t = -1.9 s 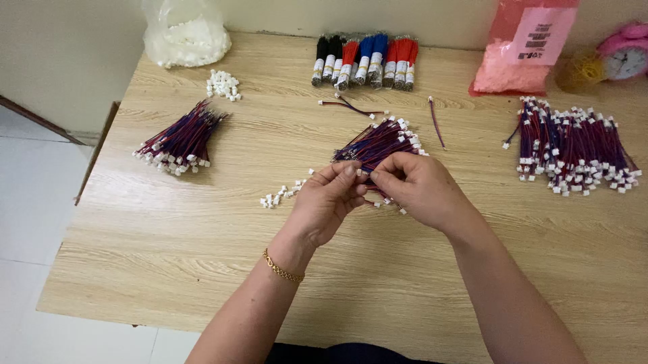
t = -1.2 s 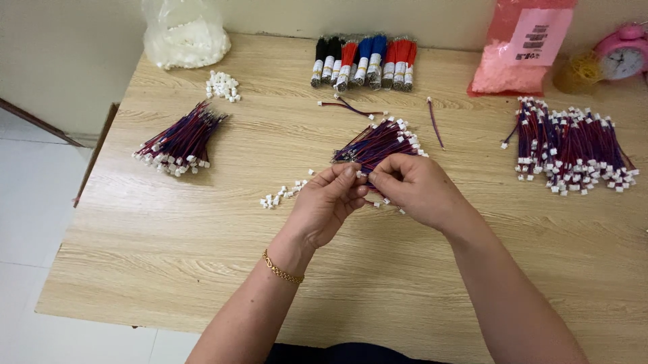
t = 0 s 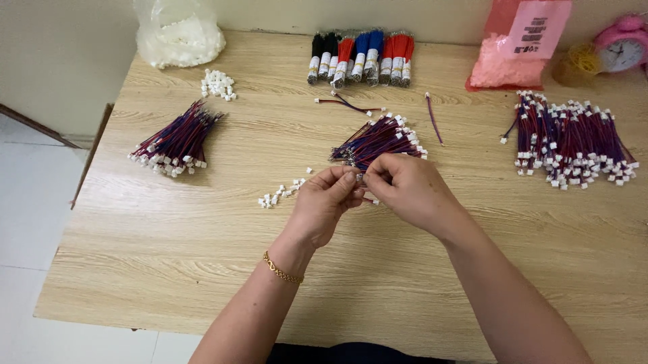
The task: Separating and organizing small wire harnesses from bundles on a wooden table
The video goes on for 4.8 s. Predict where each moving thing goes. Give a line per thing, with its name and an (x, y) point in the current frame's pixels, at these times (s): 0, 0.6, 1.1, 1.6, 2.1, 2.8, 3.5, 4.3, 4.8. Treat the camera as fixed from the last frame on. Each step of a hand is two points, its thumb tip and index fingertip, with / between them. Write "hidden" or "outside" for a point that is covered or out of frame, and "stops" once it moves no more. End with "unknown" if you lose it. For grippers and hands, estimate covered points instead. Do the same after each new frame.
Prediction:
red and blue wire harness: (371, 195) (364, 195) (369, 196) (369, 197) (371, 194) (363, 188) (370, 248) stops
red and blue wire harness: hidden hidden hidden hidden hidden hidden (356, 192) (388, 189) (369, 191)
left hand: (353, 175)/(356, 173) (351, 178)/(354, 175) (356, 179)/(358, 176) (347, 167)/(354, 167) (351, 170)/(357, 168) (354, 178)/(358, 175) (338, 224)/(334, 215) (350, 195)/(355, 195) (366, 196)/(371, 195)
right hand: (367, 181)/(370, 185) (361, 181)/(365, 184) (370, 186)/(369, 188) (368, 183)/(366, 180) (373, 181)/(377, 183) (367, 183)/(371, 189) (372, 207)/(376, 199) (432, 189)/(430, 180) (372, 195)/(371, 194)

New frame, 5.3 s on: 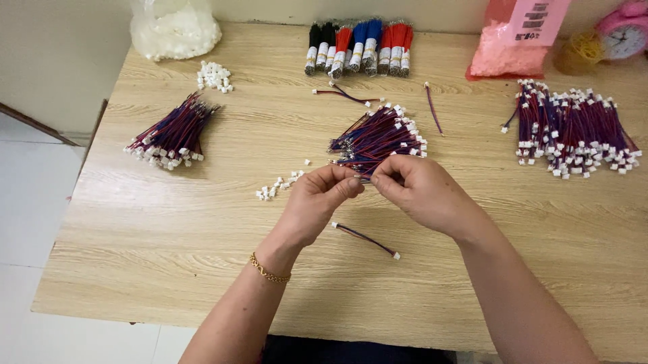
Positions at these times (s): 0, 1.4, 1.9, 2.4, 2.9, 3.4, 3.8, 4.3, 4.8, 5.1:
red and blue wire harness: (369, 180) (368, 178) (367, 175) (367, 179) (366, 176) (355, 208) (356, 191) (365, 191) stops
left hand: (359, 181)/(360, 177) (360, 173)/(361, 172) (356, 172)/(358, 170) (354, 172)/(356, 171) (352, 169)/(354, 170) (348, 209)/(348, 205) (309, 164)/(305, 158) (322, 167)/(326, 161) (357, 187)/(362, 182) (354, 180)/(358, 177)
right hand: (375, 179)/(375, 184) (374, 177)/(371, 179) (372, 172)/(371, 177) (373, 177)/(375, 178) (377, 173)/(373, 176) (361, 207)/(362, 206) (359, 192)/(357, 191) (367, 191)/(366, 190) (370, 189)/(373, 189) (369, 180)/(368, 182)

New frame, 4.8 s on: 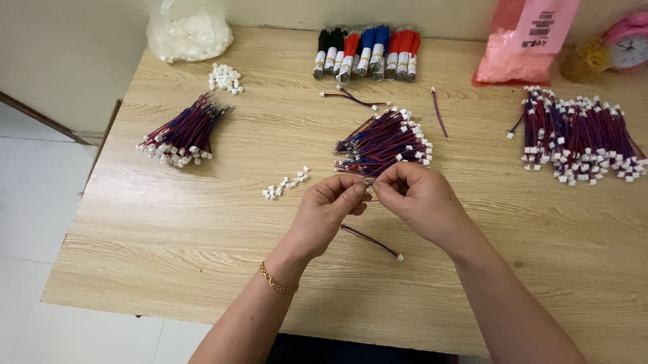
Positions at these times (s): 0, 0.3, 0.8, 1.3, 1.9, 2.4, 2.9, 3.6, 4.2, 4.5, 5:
red and blue wire harness: (373, 190) (371, 187) (372, 186) (372, 190) (372, 192) (372, 195) (367, 184) (372, 186) (370, 188) (366, 189) (373, 216)
small white connector housing: (366, 184) (365, 181) (364, 178) (362, 180) (364, 182) (364, 176) (363, 170) (365, 175) (365, 178) hidden hidden
left hand: (362, 187)/(367, 182) (359, 179)/(363, 176) (358, 177)/(363, 175) (353, 177)/(364, 172) (356, 179)/(365, 172) (364, 178)/(371, 173) (355, 167)/(363, 161) (357, 171)/(364, 168) (358, 176)/(365, 172) (361, 183)/(366, 179) (342, 211)/(346, 206)
right hand: (375, 188)/(378, 188) (374, 179)/(373, 181) (374, 178)/(377, 180) (375, 186)/(378, 187) (375, 186)/(377, 188) (377, 187)/(380, 190) (370, 182)/(368, 177) (378, 181)/(381, 182) (378, 179)/(383, 185) (367, 183)/(373, 192) (414, 198)/(416, 189)

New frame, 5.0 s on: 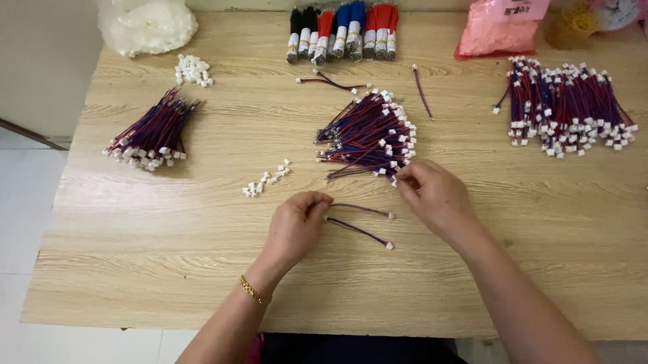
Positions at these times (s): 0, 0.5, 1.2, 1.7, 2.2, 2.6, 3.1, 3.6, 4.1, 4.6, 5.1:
red and blue wire harness: hidden (363, 158) (380, 164) (362, 164) (353, 172) (354, 174) (347, 182) (344, 183) (348, 182) (358, 184) (355, 183)
left hand: (327, 205)/(331, 200) (357, 174)/(355, 167) (368, 169)/(375, 169) (340, 170)/(346, 171) (341, 169)/(351, 168) (344, 173)/(347, 170) (341, 182)/(342, 181) (286, 159)/(281, 150) (286, 160)/(283, 160) (273, 157)/(272, 150) (300, 164)/(299, 161)
right hand: (400, 186)/(401, 177) (376, 149)/(376, 136) (391, 165)/(385, 151) (379, 162)/(376, 151) (360, 179)/(362, 178) (358, 176)/(364, 180) (355, 185)/(350, 181) (347, 184)/(346, 183) (351, 182)/(349, 181) (362, 182)/(361, 182) (359, 185)/(359, 186)

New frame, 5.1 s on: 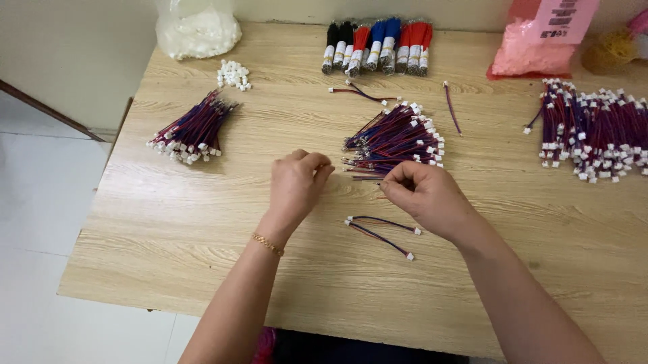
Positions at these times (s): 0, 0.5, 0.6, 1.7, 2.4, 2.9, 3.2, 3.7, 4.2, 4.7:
red and blue wire harness: (382, 189) (383, 188) (383, 187) (384, 183) (381, 182) (383, 185) (382, 187) (385, 225) stops
red and blue wire harness: hidden hidden hidden hidden hidden hidden hidden hidden (393, 173) (414, 164)
left hand: (328, 168)/(327, 165) (365, 184)/(368, 175) (367, 186)/(370, 176) (376, 181)/(379, 171) (367, 174)/(371, 167) (369, 179)/(371, 171) (375, 183)/(376, 172) (353, 217)/(356, 214) (375, 182)/(380, 176) (411, 165)/(421, 161)
right hand: (386, 192)/(386, 193) (387, 190)/(391, 195) (385, 190)/(390, 195) (387, 181)/(390, 186) (387, 183)/(387, 184) (390, 181)/(395, 185) (387, 183)/(391, 191) (435, 178)/(437, 167) (413, 164)/(415, 158) (422, 162)/(418, 152)

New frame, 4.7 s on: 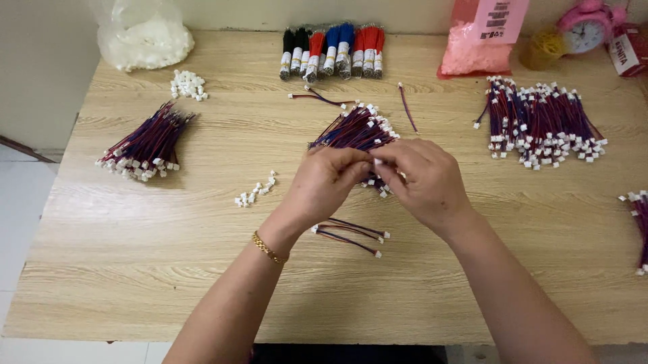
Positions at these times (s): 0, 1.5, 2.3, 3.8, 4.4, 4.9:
red and blue wire harness: (372, 164) (342, 176) (341, 175) (334, 188) (329, 187) (329, 188)
left hand: (369, 164)/(378, 160) (334, 171)/(335, 167) (330, 167)/(333, 166) (327, 189)/(330, 189) (281, 173)/(276, 168) (286, 172)/(284, 167)
right hand: (379, 162)/(373, 152) (346, 175)/(346, 177) (346, 171)/(347, 177) (337, 196)/(340, 192) stops

